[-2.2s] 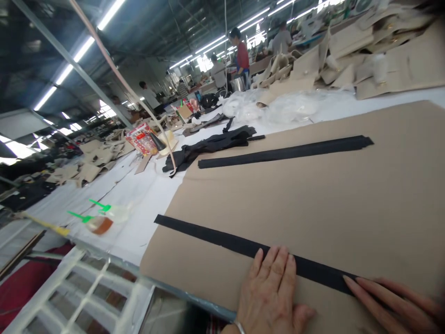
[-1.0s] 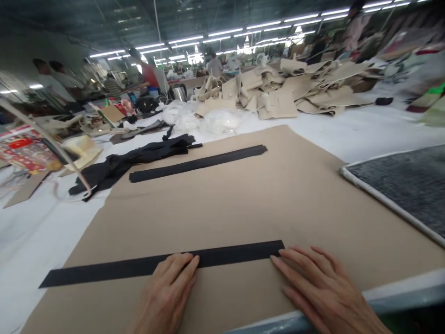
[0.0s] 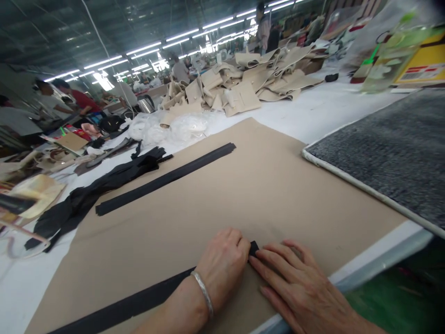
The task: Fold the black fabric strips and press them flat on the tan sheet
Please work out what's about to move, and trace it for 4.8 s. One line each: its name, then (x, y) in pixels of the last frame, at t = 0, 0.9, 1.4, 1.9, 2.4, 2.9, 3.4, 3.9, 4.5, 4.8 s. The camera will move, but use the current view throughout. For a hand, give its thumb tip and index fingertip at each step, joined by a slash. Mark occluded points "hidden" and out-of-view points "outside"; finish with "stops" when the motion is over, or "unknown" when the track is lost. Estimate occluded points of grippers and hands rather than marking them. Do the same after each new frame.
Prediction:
black fabric strip: (165, 290) (173, 283) (177, 310) (142, 310) (134, 315) (133, 329) (138, 326) (142, 328) (143, 333) (142, 333)
left hand: (252, 251)/(254, 258) (237, 243)/(247, 248) (249, 263)/(259, 275) (240, 277)/(256, 282) (246, 286)/(258, 292) (255, 291)/(257, 290) (259, 294)/(260, 290) (266, 293)/(256, 293) (267, 288)/(260, 277) (257, 277)/(259, 270)
right hand: (276, 278)/(260, 261) (279, 280)/(260, 265) (265, 264)/(260, 274) (273, 280)/(257, 289) (279, 280)/(263, 289) (264, 275)/(265, 280) (275, 270)/(267, 271) (272, 283)/(287, 291) (276, 288)/(275, 278) (270, 284)/(275, 285)

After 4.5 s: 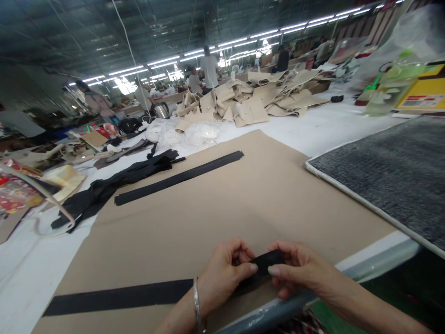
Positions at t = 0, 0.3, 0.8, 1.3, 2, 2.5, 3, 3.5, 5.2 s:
black fabric strip: (167, 292) (167, 291) (164, 289) (163, 290) (165, 288) (177, 284) (181, 292) (184, 286) (195, 289)
left hand: (268, 270)/(262, 264) (260, 263)/(262, 256) (269, 265)/(273, 273) (268, 268)/(273, 279) (265, 265)/(270, 249) (268, 274)/(280, 261) (275, 278)/(285, 262) (280, 277)/(291, 256) (202, 287)/(204, 262)
right hand: (276, 268)/(275, 266) (271, 265)/(275, 272) (271, 267)/(274, 275) (272, 275)/(277, 283) (283, 265)/(290, 277) (308, 262)/(281, 252) (328, 266)/(295, 253) (303, 255)/(291, 244) unknown

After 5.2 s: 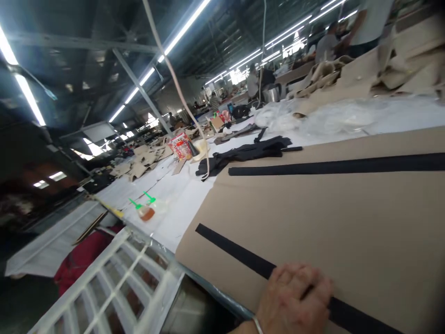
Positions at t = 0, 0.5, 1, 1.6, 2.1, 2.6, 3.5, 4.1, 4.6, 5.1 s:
black fabric strip: (306, 292) (281, 281) (312, 191) (301, 170) (383, 165) stops
left hand: (329, 304)/(333, 279) (235, 256)/(234, 249) (258, 185)/(258, 186) (260, 171)/(264, 166) unknown

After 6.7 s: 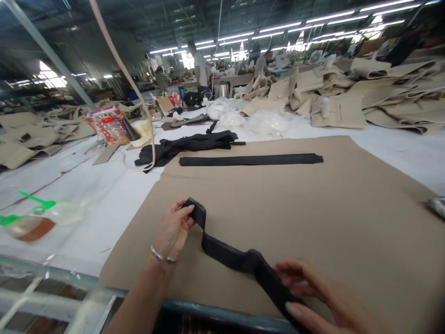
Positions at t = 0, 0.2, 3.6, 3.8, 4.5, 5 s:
black fabric strip: (252, 262) (260, 258) (236, 252) (237, 247) (237, 247) (234, 244)
left hand: (202, 208)/(197, 203) (196, 200)/(190, 192) (181, 240)/(174, 231) (179, 240)/(173, 231) (175, 260)/(187, 244) (174, 259)/(185, 243)

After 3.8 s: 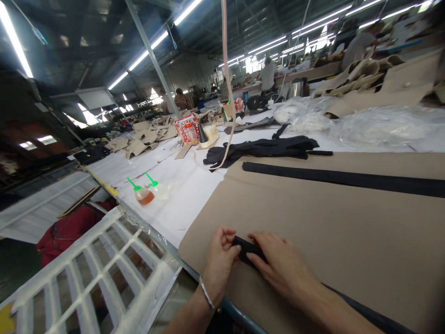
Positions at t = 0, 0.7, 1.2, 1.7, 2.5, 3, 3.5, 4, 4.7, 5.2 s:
black fabric strip: (330, 291) (327, 289) (324, 284) (321, 286) (316, 284) (319, 284) (360, 303) (383, 314) (388, 321) outside
left hand: (252, 247)/(244, 234) (244, 264)/(257, 253) (245, 264)/(256, 252) (243, 264)/(252, 252) (241, 264)/(250, 251) (241, 264)/(251, 252) (242, 260)/(254, 249) (247, 259)/(264, 252) (243, 259)/(270, 256) (306, 291)/(330, 284)
right hand: (263, 252)/(257, 241) (260, 247)/(253, 248) (262, 249)/(251, 250) (261, 260)/(251, 254) (261, 257)/(248, 249) (262, 254)/(247, 242) (274, 263)/(269, 266) (286, 268)/(276, 269) (333, 292)/(317, 294) (347, 302)/(337, 303)

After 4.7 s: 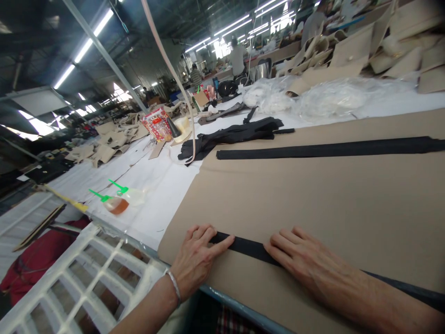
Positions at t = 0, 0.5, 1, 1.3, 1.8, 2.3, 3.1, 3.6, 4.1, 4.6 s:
black fabric strip: (334, 267) (370, 276) (416, 296) (401, 293) (399, 291) (409, 296) (423, 299) outside outside outside
left hand: (219, 247)/(243, 238) (273, 261)/(292, 250) (269, 264)/(304, 253) (270, 262)/(305, 256) (345, 295)/(377, 281) (339, 288)/(383, 284) (444, 329)/outside (437, 322)/outside outside outside
right hand: (294, 256)/(282, 261) (305, 261)/(297, 264) (350, 277)/(338, 279) (387, 292)/(376, 297) (420, 306)/(421, 313) outside outside outside unknown

